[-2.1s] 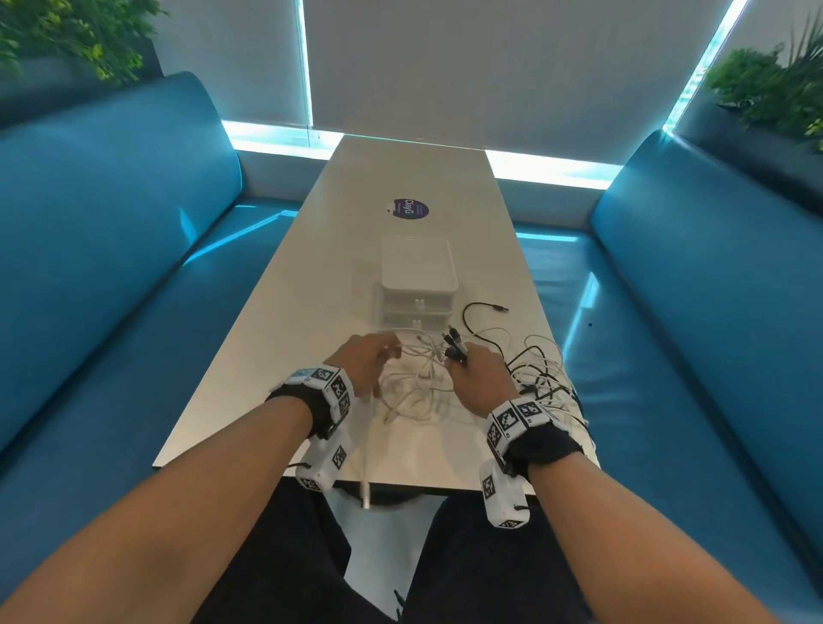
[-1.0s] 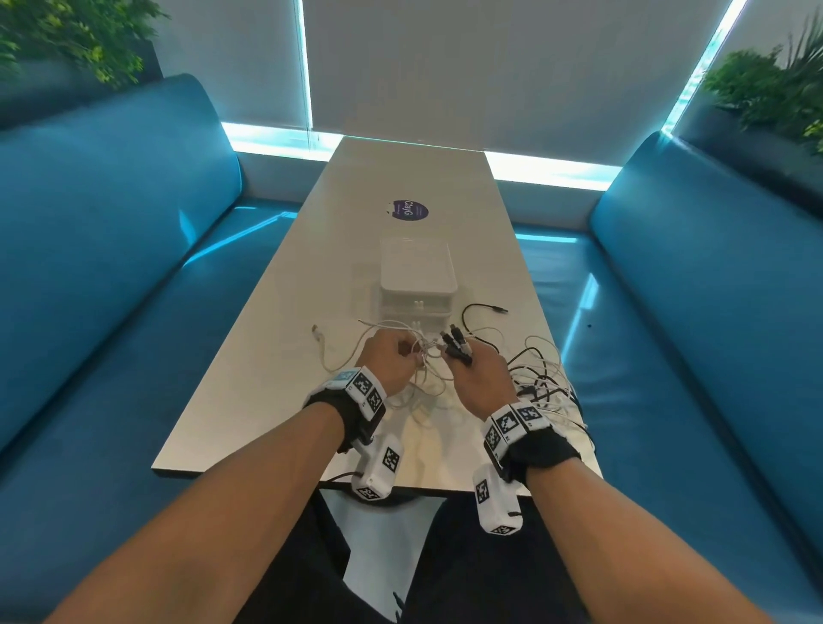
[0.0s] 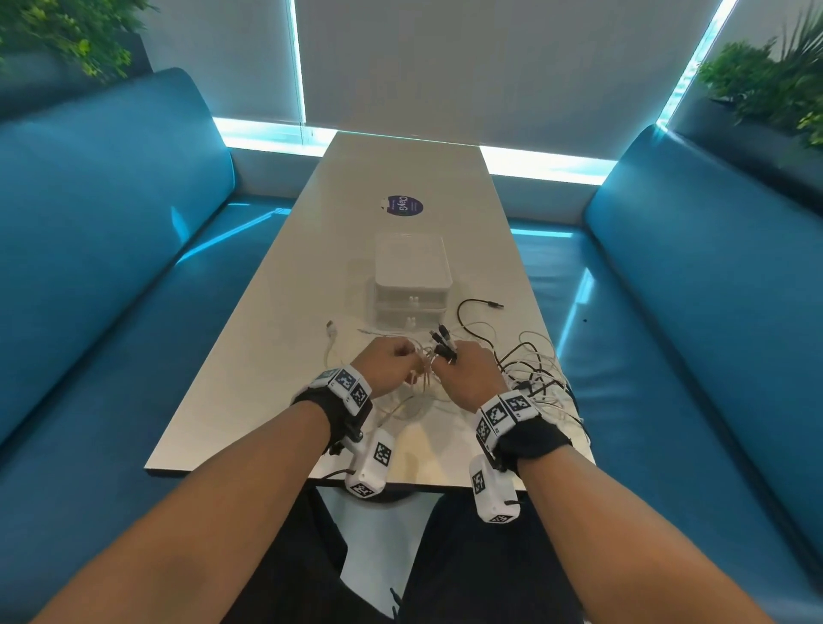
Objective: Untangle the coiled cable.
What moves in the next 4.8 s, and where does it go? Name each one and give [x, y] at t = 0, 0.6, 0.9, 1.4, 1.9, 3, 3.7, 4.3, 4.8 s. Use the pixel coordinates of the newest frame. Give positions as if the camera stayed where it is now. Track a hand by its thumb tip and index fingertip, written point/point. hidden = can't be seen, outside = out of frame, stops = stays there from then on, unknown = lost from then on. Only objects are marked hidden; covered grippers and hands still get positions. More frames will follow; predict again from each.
bundle of black and white cables: [517, 364] [520, 365] [520, 366] [520, 366] [523, 363] [521, 363] [539, 361] [526, 374] [535, 371]
white USB cable: [414, 373] [419, 361] [412, 362] [376, 365] [367, 354] [330, 353] [316, 362] [321, 372] [322, 364]
left hand: [423, 357]/[420, 369] [425, 343]/[431, 344] [411, 341]/[408, 359] [377, 341]/[366, 363] [411, 389]/[415, 372] [403, 369]/[404, 366] [376, 369]/[375, 373] [376, 385]/[374, 393] [384, 377]/[376, 373]
right hand: [432, 357]/[441, 368] [432, 357]/[443, 372] [435, 363]/[443, 374] [442, 373]/[451, 381] [449, 363]/[451, 369] [441, 359]/[442, 370] [485, 354]/[486, 356] [440, 373]/[432, 382] [479, 372]/[478, 373]

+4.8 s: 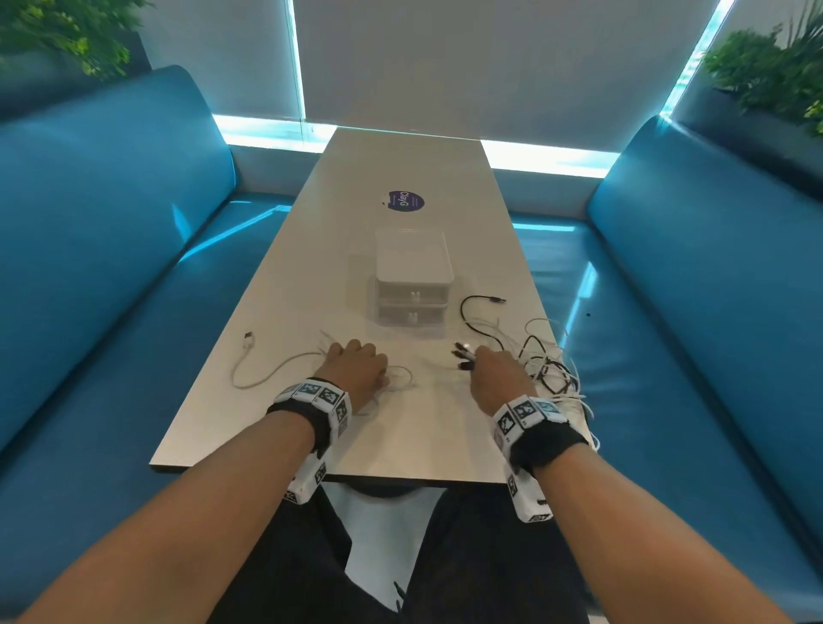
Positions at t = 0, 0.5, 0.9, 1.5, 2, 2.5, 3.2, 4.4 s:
bundle of black and white cables: [538, 365] [528, 365] [518, 365] [516, 367] [512, 367] [515, 368] [507, 358] [518, 347]
white USB cable: [324, 360] [383, 385] [375, 390] [359, 374] [398, 375] [397, 383] [399, 400] [373, 387]
left hand: [386, 373]/[379, 369] [388, 369]/[418, 334] [345, 356]/[353, 352] [368, 347]/[367, 352] [411, 362]/[397, 379] [385, 378]/[391, 381] [404, 384]/[399, 385] [379, 370]/[370, 379]
right hand: [482, 367]/[480, 368] [459, 371]/[459, 377] [445, 365]/[438, 379] [438, 366]/[429, 375] [430, 337]/[426, 350] [441, 357]/[435, 366] [430, 340]/[422, 355] [463, 349]/[462, 347]

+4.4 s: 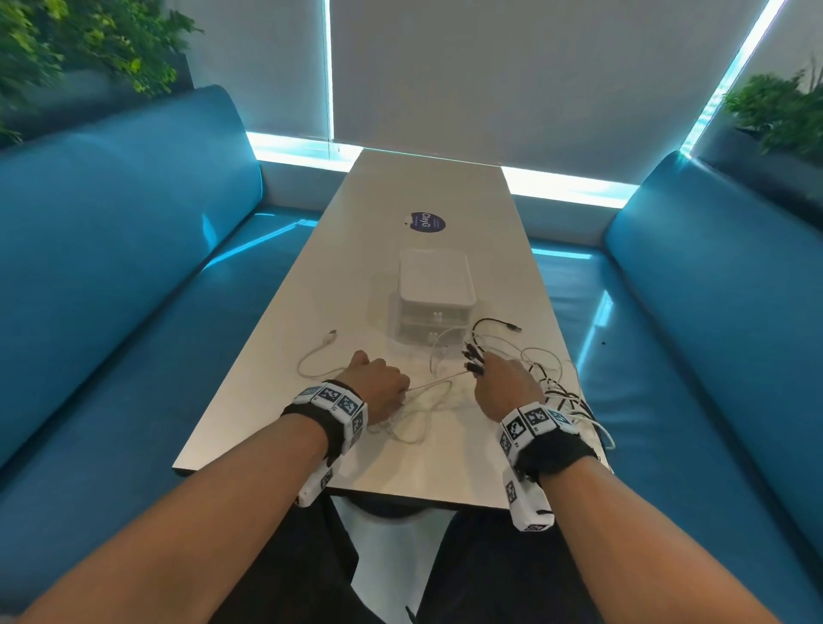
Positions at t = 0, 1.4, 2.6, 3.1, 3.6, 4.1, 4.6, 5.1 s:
bundle of black and white cables: [539, 373] [541, 377] [538, 378] [542, 382] [541, 386] [546, 384] [551, 388] [556, 385]
white USB cable: [392, 404] [409, 382] [424, 403] [430, 386] [427, 394] [425, 383] [413, 397] [400, 384]
left hand: [399, 387]/[390, 396] [369, 382]/[392, 387] [447, 371]/[440, 372] [428, 375]/[438, 368] [454, 378]/[423, 382] [442, 347]/[416, 361] [404, 346]/[415, 358] [388, 339]/[370, 363]
right hand: [483, 372]/[482, 370] [482, 371]/[483, 373] [470, 375]/[475, 383] [478, 374]/[483, 377] [476, 378]/[480, 381] [492, 389]/[490, 387] [499, 392]/[496, 390] [509, 399]/[505, 397]

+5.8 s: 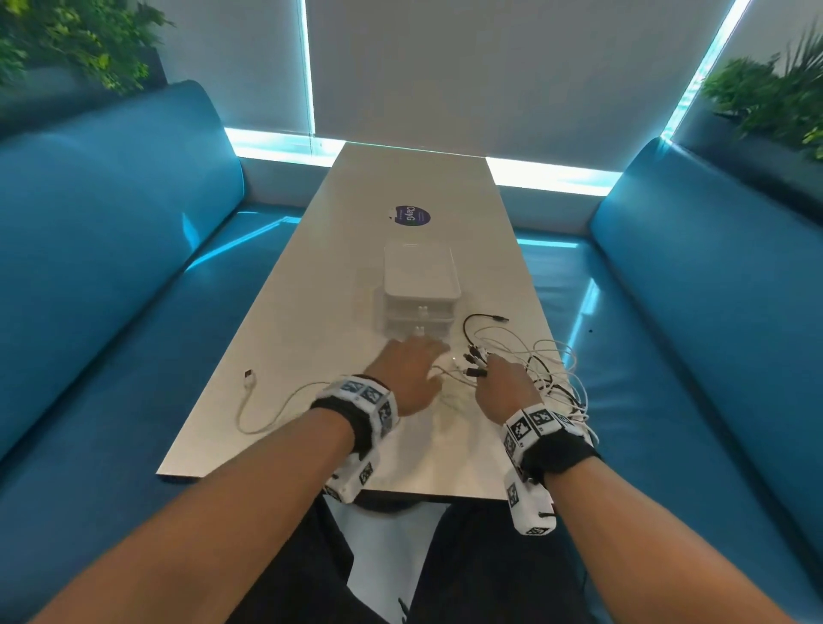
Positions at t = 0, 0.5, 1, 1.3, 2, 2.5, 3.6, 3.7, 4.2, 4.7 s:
bundle of black and white cables: [538, 371] [558, 369] [559, 372] [555, 372] [541, 380] [555, 370] [558, 380] [557, 378] [548, 384] [546, 386]
white USB cable: [342, 392] [389, 402] [386, 408] [376, 419] [346, 393] [356, 384] [375, 400] [375, 397] [365, 406] [356, 397]
left hand: [441, 374]/[448, 344] [385, 341]/[383, 343] [385, 346]/[374, 349] [435, 390]/[432, 365] [444, 390]/[430, 398] [421, 373]/[405, 386] [412, 379]/[431, 373] [413, 376]/[435, 366] [379, 355]/[375, 334] [354, 363]/[346, 347]
right hand: [488, 377]/[485, 374] [530, 380]/[525, 375] [514, 373]/[514, 367] [500, 371]/[501, 375] [454, 388]/[449, 383] [501, 375]/[494, 372] [498, 380]/[494, 378] [494, 376]/[491, 374] [472, 383]/[473, 388] [468, 393]/[457, 401]

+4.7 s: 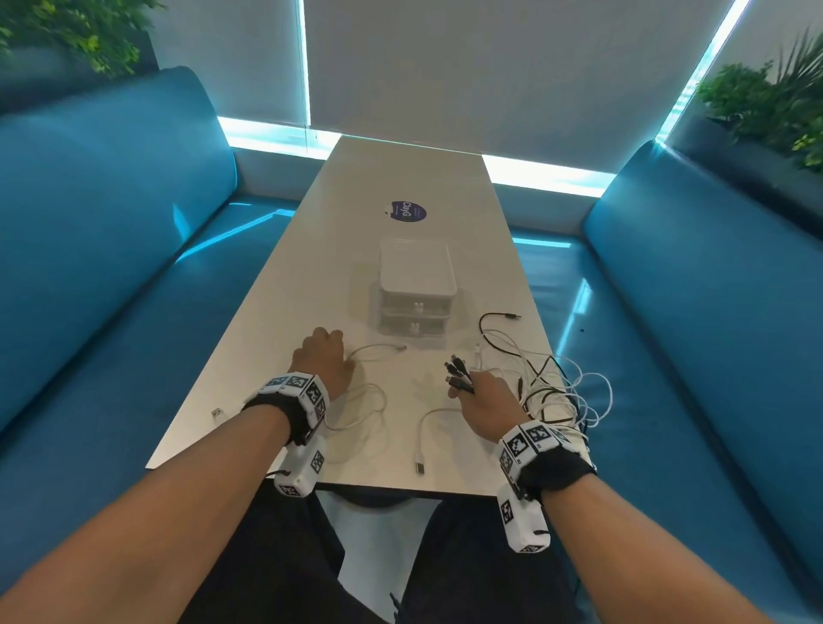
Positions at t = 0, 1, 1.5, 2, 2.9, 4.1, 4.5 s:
bundle of black and white cables: [540, 385] [534, 383] [521, 375] [518, 377] [525, 377] [540, 373] [532, 388]
white USB cable: [350, 392] [373, 402] [367, 393] [365, 398] [387, 404] [399, 367] [398, 370]
left hand: [349, 359]/[340, 342] [388, 378]/[399, 384] [396, 398]/[409, 391] [406, 404]/[403, 421] [403, 372]/[399, 385] [387, 357]/[378, 370] [426, 382]/[419, 389]
right hand: [462, 390]/[452, 398] [464, 374]/[469, 373] [422, 354]/[418, 387] [424, 365]/[418, 377] [445, 366]/[441, 370] [498, 380]/[496, 381] [451, 383]/[437, 382]

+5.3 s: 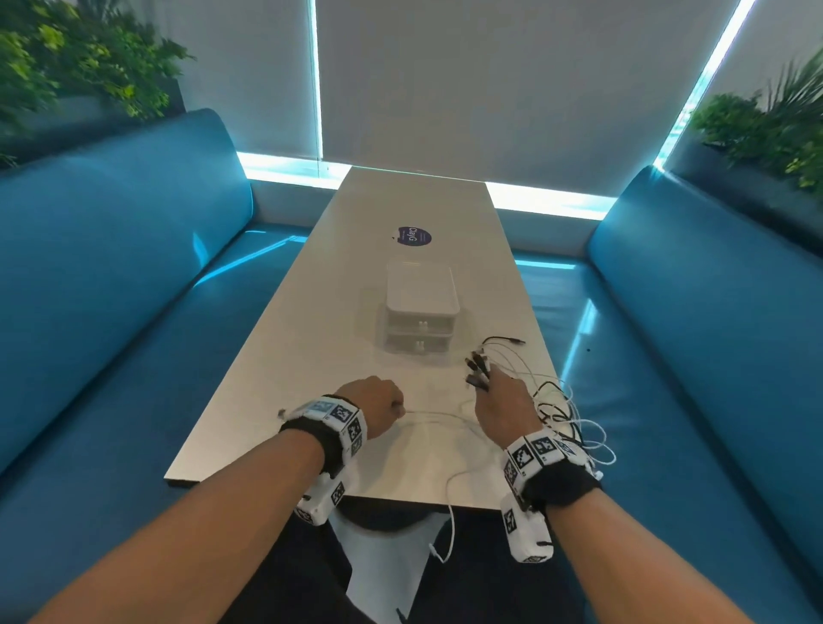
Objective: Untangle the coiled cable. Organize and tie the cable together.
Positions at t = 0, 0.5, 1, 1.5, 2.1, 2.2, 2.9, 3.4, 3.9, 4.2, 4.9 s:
bundle of black and white cables: [543, 404] [519, 400] [512, 399] [511, 392] [485, 387] [475, 387] [446, 364] [433, 371] [412, 396] [401, 408] [410, 409]
left hand: [402, 406]/[394, 415] [453, 349]/[439, 360] [446, 337]/[434, 352] [419, 320]/[407, 345] [421, 333]/[409, 378] [415, 317]/[412, 354] [391, 263]/[405, 301] [309, 259]/[321, 281] [291, 310]/[303, 335] [289, 329]/[300, 356] [301, 324]/[312, 351]
right hand: [479, 386]/[478, 382] [435, 385]/[425, 389] [424, 377]/[413, 368] [419, 376]/[427, 386] [410, 363]/[403, 373] [402, 359]/[393, 354] [476, 408]/[476, 400] [506, 416]/[516, 409] [455, 440]/[463, 369] [435, 432]/[432, 403] [446, 421]/[454, 364]

